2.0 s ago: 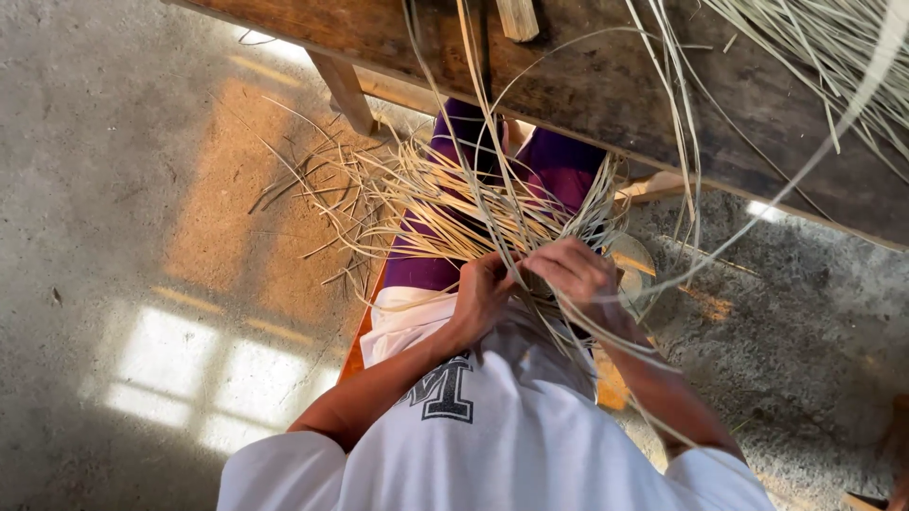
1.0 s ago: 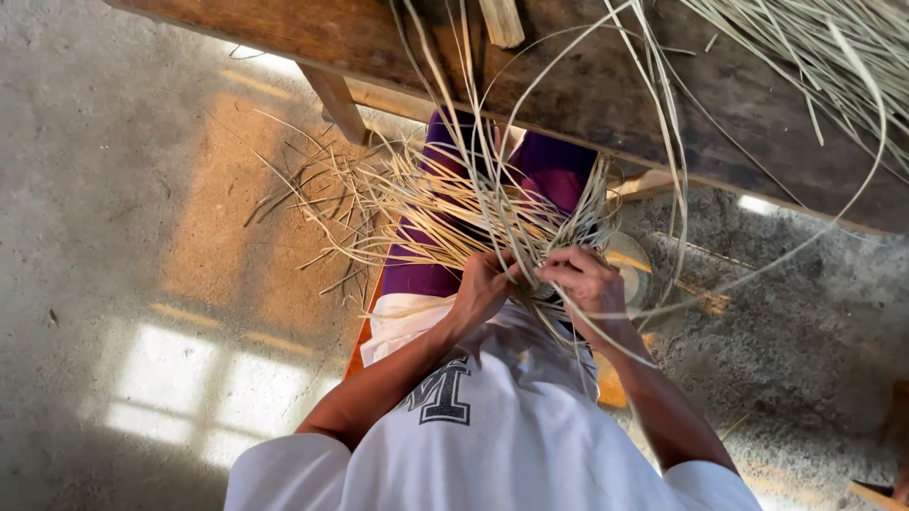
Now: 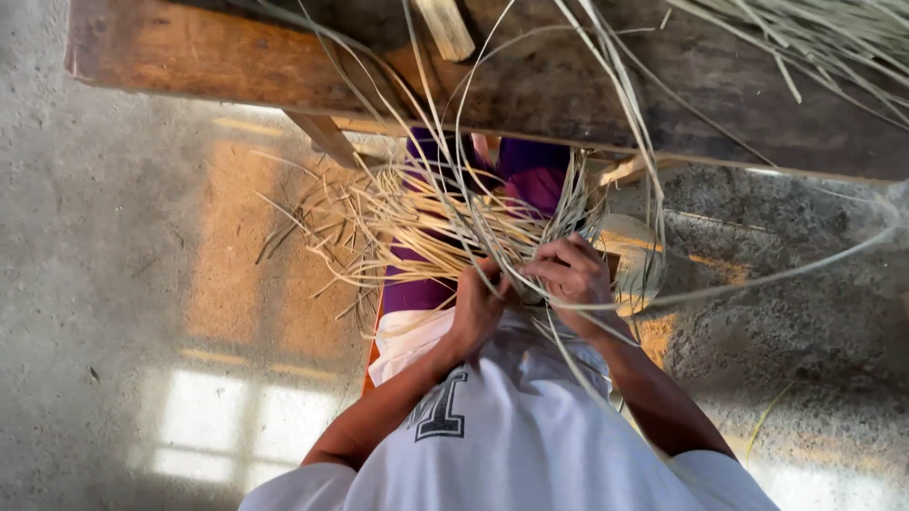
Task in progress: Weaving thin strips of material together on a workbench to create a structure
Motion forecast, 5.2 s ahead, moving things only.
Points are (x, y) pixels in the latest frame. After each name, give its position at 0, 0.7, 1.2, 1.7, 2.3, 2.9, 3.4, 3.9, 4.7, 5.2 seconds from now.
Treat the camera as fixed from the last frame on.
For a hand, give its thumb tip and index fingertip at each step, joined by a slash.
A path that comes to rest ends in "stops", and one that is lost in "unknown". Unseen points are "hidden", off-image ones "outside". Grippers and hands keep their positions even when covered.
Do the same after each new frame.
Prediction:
partly woven straw piece: (525, 263) (535, 263) (546, 263) (542, 264) (550, 270) (541, 267) (544, 262) (520, 251) (535, 248) (529, 249)
left hand: (520, 267)/(522, 271) (526, 262)/(518, 287) (529, 277)/(509, 286) (529, 281)/(512, 278) (540, 297)/(518, 276) (390, 122)/(395, 127) (483, 199)/(490, 216) (494, 202)/(486, 230) (514, 243)/(503, 243) (524, 245)/(498, 230)
right hand: (528, 263)/(521, 266) (537, 281)/(543, 283) (542, 256)/(565, 258) (557, 296)/(549, 286) (546, 317)/(500, 309) (531, 307)/(517, 342) (529, 336)/(531, 350) (649, 421)/(646, 425) (526, 321)/(525, 306) (640, 415)/(638, 396)

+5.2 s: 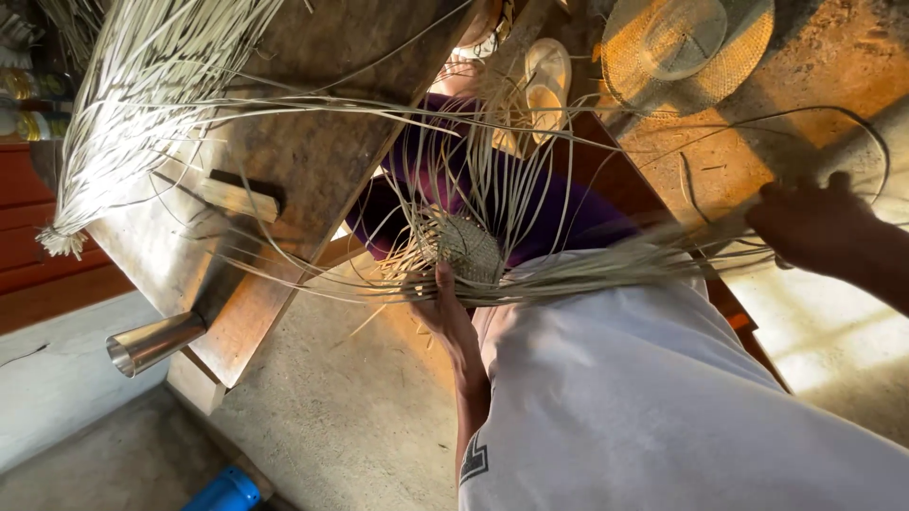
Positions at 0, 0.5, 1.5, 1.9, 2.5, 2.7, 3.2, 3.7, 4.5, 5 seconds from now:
partly woven straw piece: (463, 248) (465, 249) (466, 270) (470, 273) (475, 270) (476, 268) (472, 269) (478, 264) (481, 262) (470, 270)
left hand: (440, 266)/(425, 267) (456, 274)/(452, 261) (449, 276)/(397, 283) (458, 281)/(407, 294) (463, 278)/(408, 288) (461, 278)/(414, 286) (458, 279)/(412, 289) (478, 266)/(451, 251) (482, 260)/(454, 244) (433, 276)/(409, 263)
right hand: (768, 245)/(749, 225) (474, 260)/(478, 248) (441, 279)/(446, 276) (432, 280)/(432, 281) (428, 285)/(436, 282) (438, 283)/(440, 282) (440, 284)/(440, 279) (433, 279)/(432, 279) (423, 277)/(412, 280) (409, 275)/(407, 270)

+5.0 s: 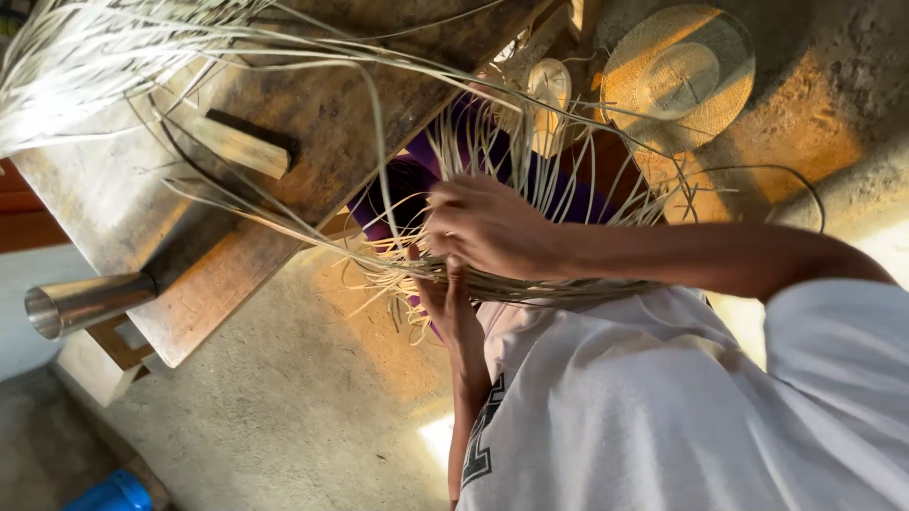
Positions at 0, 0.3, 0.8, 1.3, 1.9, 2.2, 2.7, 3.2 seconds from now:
partly woven straw piece: (486, 258) (488, 240) (489, 247) (483, 253) (450, 272) (463, 266) (456, 269) (451, 262)
small bunch of loose straw strips: (372, 54) (372, 54) (372, 54) (372, 54) (320, 74) (306, 47) outside outside
left hand: (459, 257)/(425, 242) (460, 242)/(433, 238) (209, 323)/(195, 326) (256, 306)/(210, 301) (390, 326)/(388, 308) (431, 315)/(427, 295) (412, 245)/(407, 222) (290, 108)/(297, 109)
right hand: (440, 251)/(439, 244) (501, 297)/(517, 278) (504, 292)/(530, 288) (494, 272)/(505, 267) (445, 133)/(448, 134) (388, 58)/(377, 44) outside outside

